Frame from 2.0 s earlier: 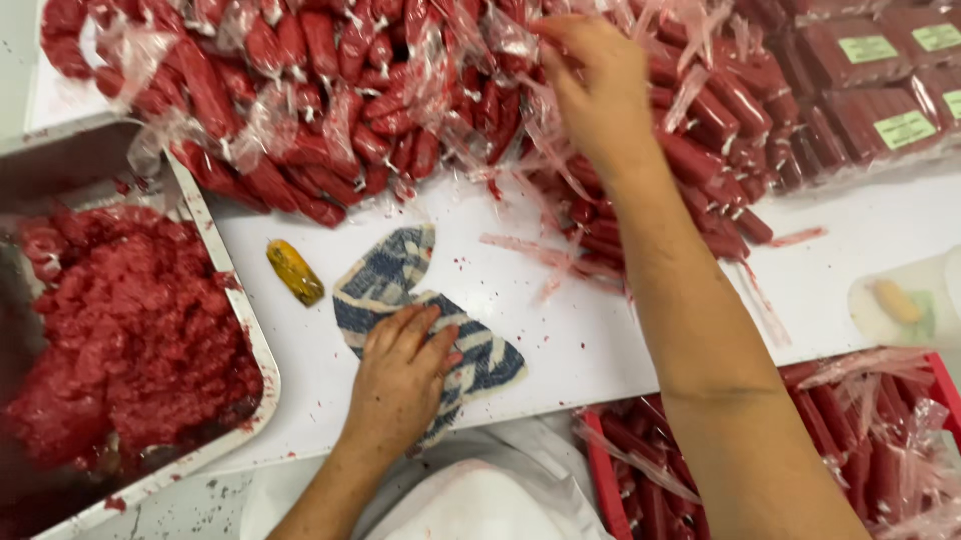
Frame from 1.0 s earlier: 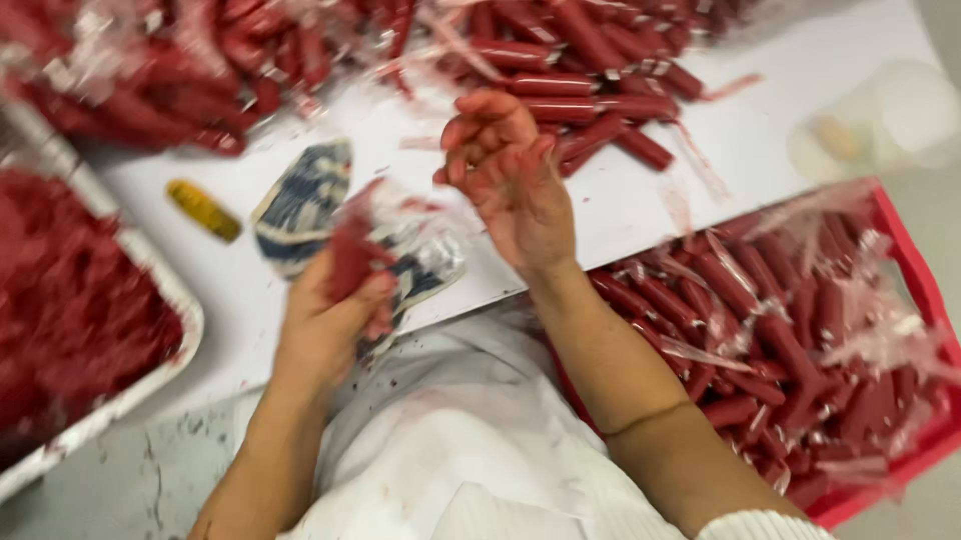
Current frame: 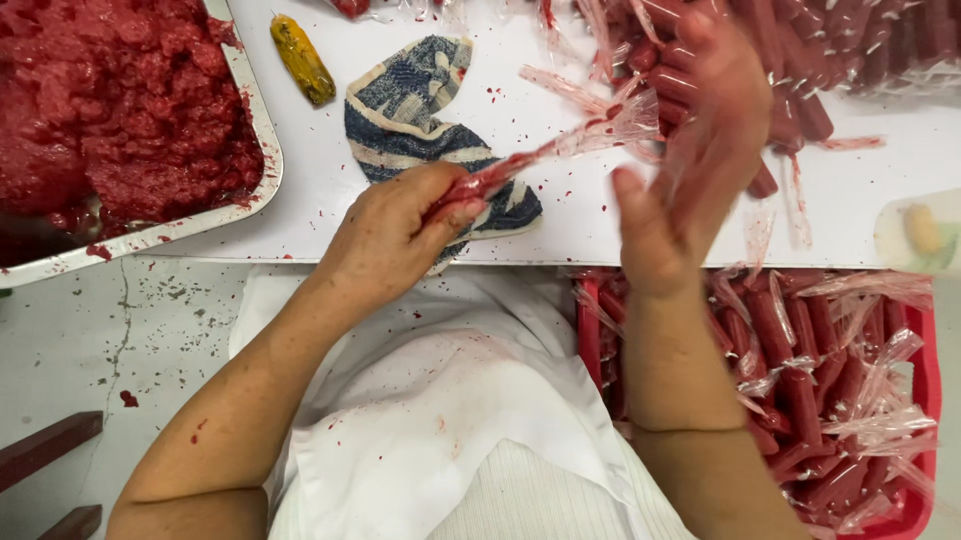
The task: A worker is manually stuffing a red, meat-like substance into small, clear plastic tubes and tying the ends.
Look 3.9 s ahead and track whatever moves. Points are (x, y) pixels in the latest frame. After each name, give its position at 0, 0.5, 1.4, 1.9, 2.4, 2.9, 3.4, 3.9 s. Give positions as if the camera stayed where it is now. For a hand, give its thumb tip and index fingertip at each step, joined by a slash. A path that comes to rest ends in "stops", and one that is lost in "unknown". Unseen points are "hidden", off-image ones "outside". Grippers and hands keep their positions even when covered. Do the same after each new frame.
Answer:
red sausage in clear plastic tube: (451, 195) (425, 248) (142, 389) (359, 227) (446, 222) (445, 214) (436, 212) (422, 220)
left hand: (478, 214)/(467, 209) (447, 261)/(430, 273) (147, 395)/(187, 380) (317, 283)/(286, 171) (443, 161)/(443, 193) (433, 240)/(392, 138) (382, 214)/(412, 235) (390, 304)/(395, 319)
right hand: (625, 174)/(713, 64) (465, 206)/(490, 238) (497, 42)/(494, 43) (367, 230)/(367, 255) (480, 226)/(442, 251) (466, 201)/(450, 234) (449, 199)/(434, 223) (397, 297)/(393, 287)

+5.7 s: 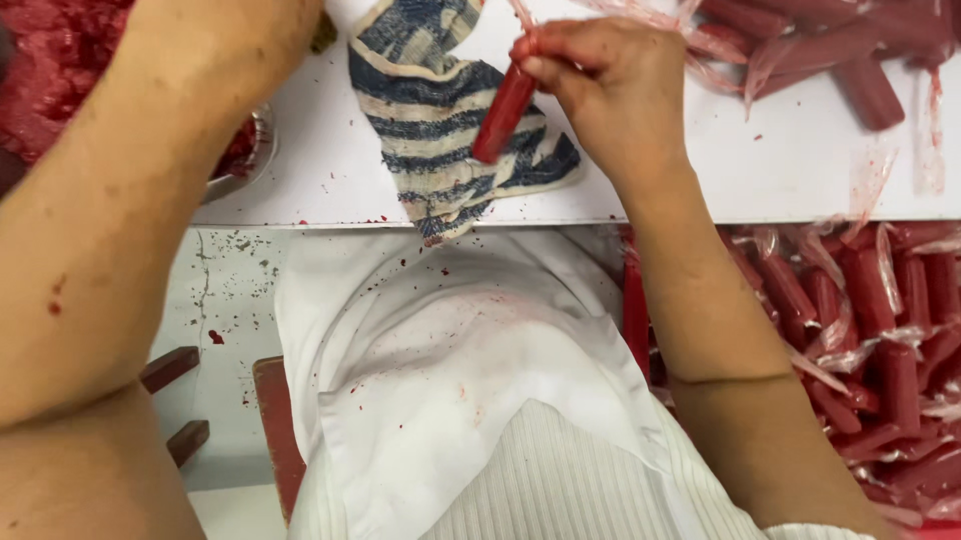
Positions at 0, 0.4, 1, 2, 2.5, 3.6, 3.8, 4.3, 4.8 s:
yellow-handled pricking tool: hidden hidden (472, 132) (445, 160) (392, 87) hidden hidden (398, 91) (398, 91)
red sausage in clear plastic tube: (506, 108) (507, 102) (514, 97) (516, 110) (497, 95) (530, 116) (516, 107) (561, 195) hidden
right hand: (519, 71)/(522, 56) (526, 56)/(535, 74) (530, 62)/(544, 89) (541, 66)/(537, 81) (500, 121)/(488, 92) (487, 118)/(532, 50) (484, 125)/(502, 59) (553, 174)/(514, 210) outside

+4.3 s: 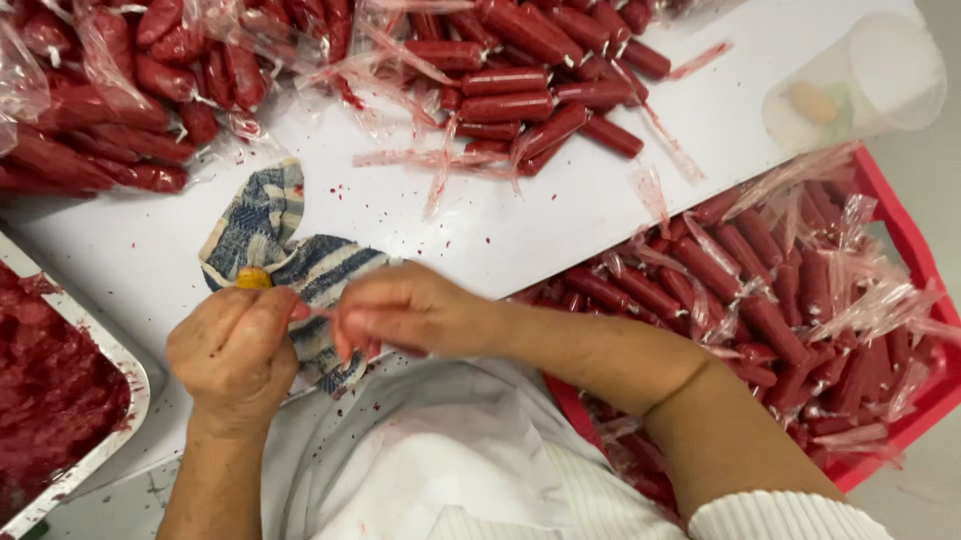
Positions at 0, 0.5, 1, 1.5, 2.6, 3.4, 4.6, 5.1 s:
yellow-handled pricking tool: (254, 280) (254, 280) (254, 280) (254, 280) (250, 297) (319, 319) hidden hidden
red sausage in clear plastic tube: hidden hidden outside (197, 318) (353, 275) (351, 278) (330, 328) (324, 477)
left hand: (283, 290)/(294, 303) (331, 293)/(326, 285) (319, 308)/(326, 304) (77, 335)/(61, 250) (274, 319)/(231, 307) (314, 337)/(298, 311) (336, 417)/(349, 425) (325, 419)/(345, 425)
right hand: (351, 332)/(346, 364) outside outside (124, 126)/(159, 192) (381, 232)/(392, 239) (378, 235)/(386, 246) (322, 417)/(319, 403) (342, 446)/(317, 449)

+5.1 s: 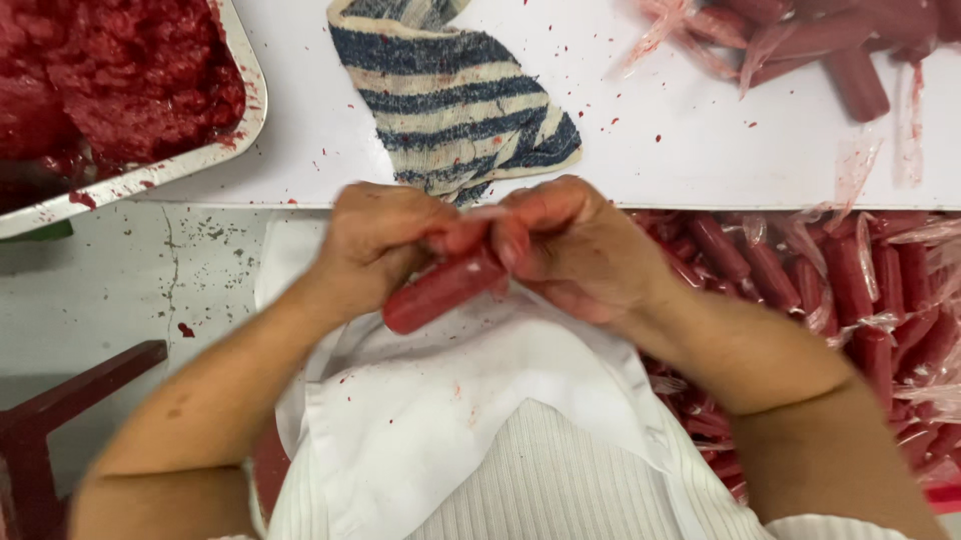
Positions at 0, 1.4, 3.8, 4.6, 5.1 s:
red sausage in clear plastic tube: (443, 289) (460, 160) hidden hidden hidden
red sausage in clear plastic tube: hidden hidden outside (470, 183) (540, 82)
left hand: (438, 235)/(462, 251) (486, 181)/(431, 163) (473, 82)/(499, 61) outside/(455, 12) outside
right hand: (507, 263)/(484, 252) (494, 181)/(451, 159) unknown

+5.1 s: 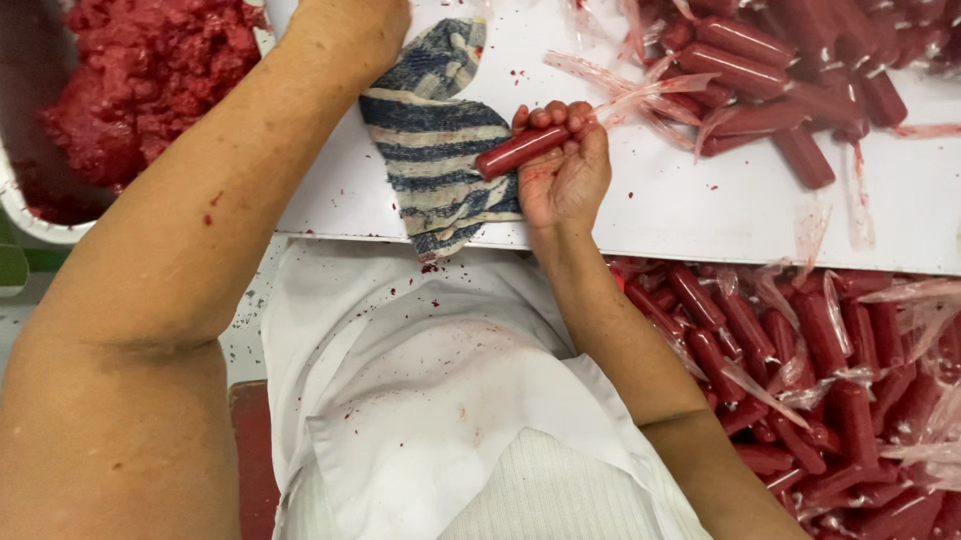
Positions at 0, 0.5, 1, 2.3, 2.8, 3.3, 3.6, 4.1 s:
yellow-handled pricking tool: (406, 85) (458, 151) (463, 146) (314, 51) stops
red sausage in clear plastic tube: (522, 150) (527, 145) (522, 141) (448, 250) (322, 305) (101, 331) (281, 200) (443, 192)
left hand: (425, 38)/(414, 44) (448, 166)/(461, 133) (473, 135)/(447, 157) (457, 269)/(431, 274) (351, 320)/(341, 309) (88, 342)/(158, 356) (337, 272)/(298, 238) (415, 167)/(435, 190)
right hand: (583, 124)/(579, 138) (591, 122)/(579, 135) (578, 124)/(574, 136) (485, 218)/(497, 237) (382, 252)/(418, 237) (90, 49)/outside (266, 190)/(309, 231) (459, 190)/(450, 220)

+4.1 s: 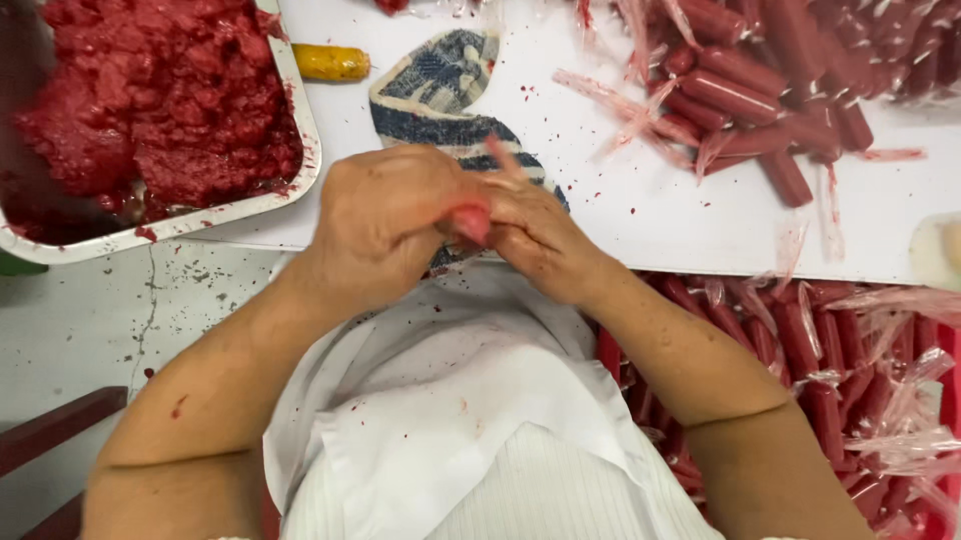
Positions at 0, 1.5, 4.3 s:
red sausage in clear plastic tube: (480, 228) (472, 148) hidden
left hand: (464, 209)/(480, 229) (480, 218)/(474, 238) (487, 175)/(492, 153)
right hand: (491, 224)/(477, 250) (516, 194)/(491, 201) unknown

